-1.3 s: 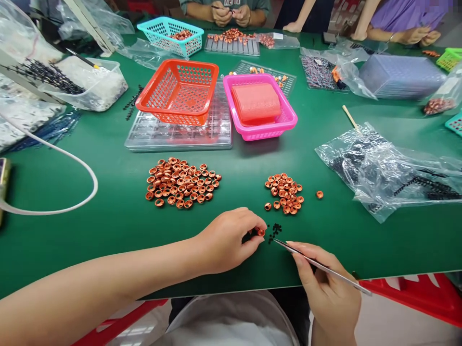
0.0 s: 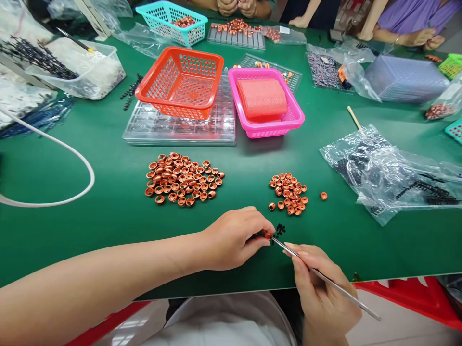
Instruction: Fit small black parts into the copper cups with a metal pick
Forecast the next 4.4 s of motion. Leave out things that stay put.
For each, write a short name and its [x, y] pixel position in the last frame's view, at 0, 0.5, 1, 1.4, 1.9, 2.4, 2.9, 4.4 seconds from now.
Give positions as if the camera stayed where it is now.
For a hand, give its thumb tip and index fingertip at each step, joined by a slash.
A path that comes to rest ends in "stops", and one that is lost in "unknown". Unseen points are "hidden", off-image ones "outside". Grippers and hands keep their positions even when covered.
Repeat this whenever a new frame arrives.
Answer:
metal tweezers: [323, 278] [321, 279] [320, 279] [318, 281] [315, 287] [316, 281] [321, 279] [322, 278]

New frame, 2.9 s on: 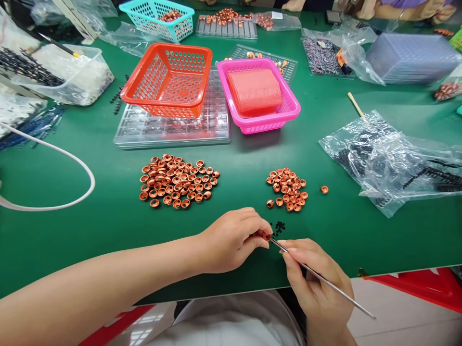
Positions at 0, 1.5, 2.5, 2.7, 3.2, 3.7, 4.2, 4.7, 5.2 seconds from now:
metal tweezers: [323, 279] [324, 278] [323, 279] [326, 280] [346, 269] [344, 270] [338, 270] stops
copper cup: [266, 236] [267, 236] [266, 240] [269, 238] [269, 238] [252, 217] [242, 212] [233, 208] [224, 204]
copper cup: [270, 204] [270, 204] [270, 204] [270, 204] [270, 204] [270, 204] [270, 204] [269, 205] [263, 213]
left hand: [269, 240]/[270, 241] [268, 241]/[270, 241] [266, 241]/[270, 245] [269, 241]/[273, 242] [272, 246]/[273, 240] [253, 224]/[256, 221] [258, 214]/[262, 201] [266, 208]/[268, 208] [253, 229]/[261, 233]
right hand: [290, 260]/[290, 255] [289, 260]/[291, 255] [289, 261]/[288, 255] [291, 261]/[292, 256] [316, 254]/[322, 255] [314, 258]/[319, 256] [306, 258]/[313, 255] stops

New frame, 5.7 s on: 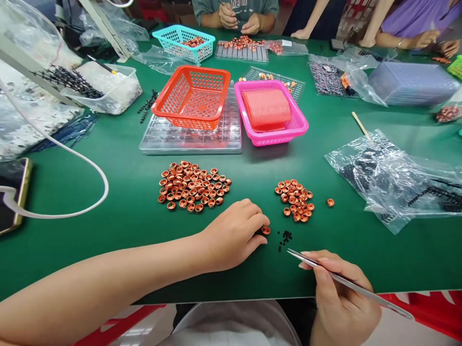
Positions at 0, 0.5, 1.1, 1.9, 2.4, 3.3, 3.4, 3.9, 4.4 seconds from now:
metal tweezers: [349, 284] [349, 284] [350, 281] [333, 278] [332, 278] [329, 278] [329, 278] [329, 279] [343, 293]
copper cup: [266, 230] [267, 231] [267, 231] [274, 237] [273, 237] [272, 238] [272, 238] [273, 238] [278, 245]
left hand: [265, 236]/[268, 229] [266, 235]/[270, 231] [264, 234]/[270, 235] [271, 242]/[278, 243] [270, 242]/[278, 242] [270, 242]/[278, 242] [270, 242]/[278, 242] [269, 243]/[277, 243] [275, 249]/[283, 249]
right hand: [318, 267]/[323, 265] [319, 267]/[323, 265] [320, 264]/[325, 262] [302, 263]/[303, 261] [301, 265]/[302, 260] [298, 264]/[300, 260] [298, 265]/[299, 260] [298, 264]/[298, 261] [307, 272]/[312, 271]

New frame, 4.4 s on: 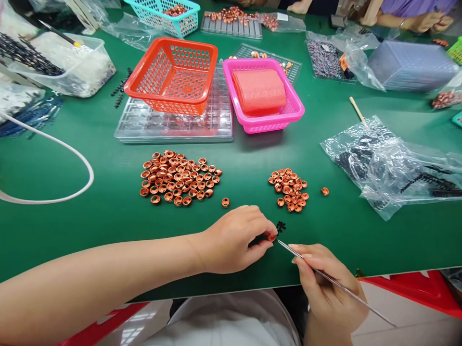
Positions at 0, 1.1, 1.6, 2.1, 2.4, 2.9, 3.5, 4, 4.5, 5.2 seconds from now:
metal tweezers: [336, 283] [328, 282] [326, 286] [327, 293] [329, 293] [332, 291] [328, 289] [328, 290] [349, 277] [347, 278]
left hand: [268, 241]/[276, 241] [270, 242]/[277, 242] [271, 239]/[274, 243] [271, 240]/[276, 244] [273, 241]/[279, 244] [272, 242]/[278, 243] [272, 240]/[277, 243] [272, 242]/[277, 244] [276, 247]/[279, 245] [276, 249]/[280, 245]
right hand: [300, 262]/[305, 262] [295, 261]/[296, 258] [293, 263]/[292, 259] [294, 266]/[294, 262] [296, 266]/[298, 263] [298, 265]/[300, 263] [295, 265]/[296, 260] [296, 266]/[296, 262] [318, 262]/[323, 260] [314, 263]/[322, 260]

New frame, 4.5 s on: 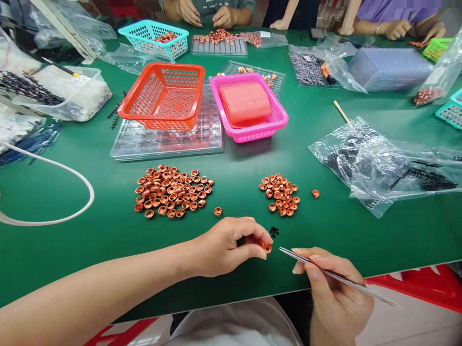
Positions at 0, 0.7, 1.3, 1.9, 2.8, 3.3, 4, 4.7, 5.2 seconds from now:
metal tweezers: [339, 278] [338, 280] [335, 280] [334, 280] [335, 276] [336, 277] [319, 278] [328, 291] [322, 292]
copper cup: [272, 207] [272, 207] [272, 207] [270, 209] [255, 237] [256, 238] [257, 237] [260, 244] [263, 246]
left hand: [267, 253]/[271, 250] [267, 255]/[272, 250] [248, 221]/[253, 211] [272, 214]/[271, 208] [258, 253]/[254, 237] [250, 237]/[261, 238] [254, 240]/[259, 242] [256, 246]/[263, 247] [260, 249]/[268, 250]
right hand: [310, 265]/[314, 263] [306, 266]/[312, 263] [302, 269]/[306, 263] [302, 269]/[306, 263] [305, 263]/[310, 258] [305, 264]/[309, 259] [289, 265]/[288, 259] [294, 270]/[295, 267] [290, 269]/[289, 265]

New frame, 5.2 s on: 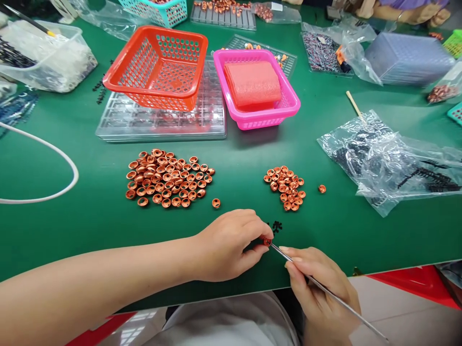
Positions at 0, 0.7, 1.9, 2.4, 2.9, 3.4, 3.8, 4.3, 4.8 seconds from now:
metal tweezers: [329, 292] [325, 291] [325, 296] [324, 295] [324, 294] [324, 294] [319, 304] [322, 306] [344, 292]
right hand: [293, 266]/[295, 263] [290, 265]/[291, 261] [289, 267]/[290, 264] [289, 266]/[289, 263] [289, 266]/[289, 263] [289, 267]/[288, 263] [290, 278]/[290, 275] [287, 272]/[287, 268] [307, 268]/[311, 266]

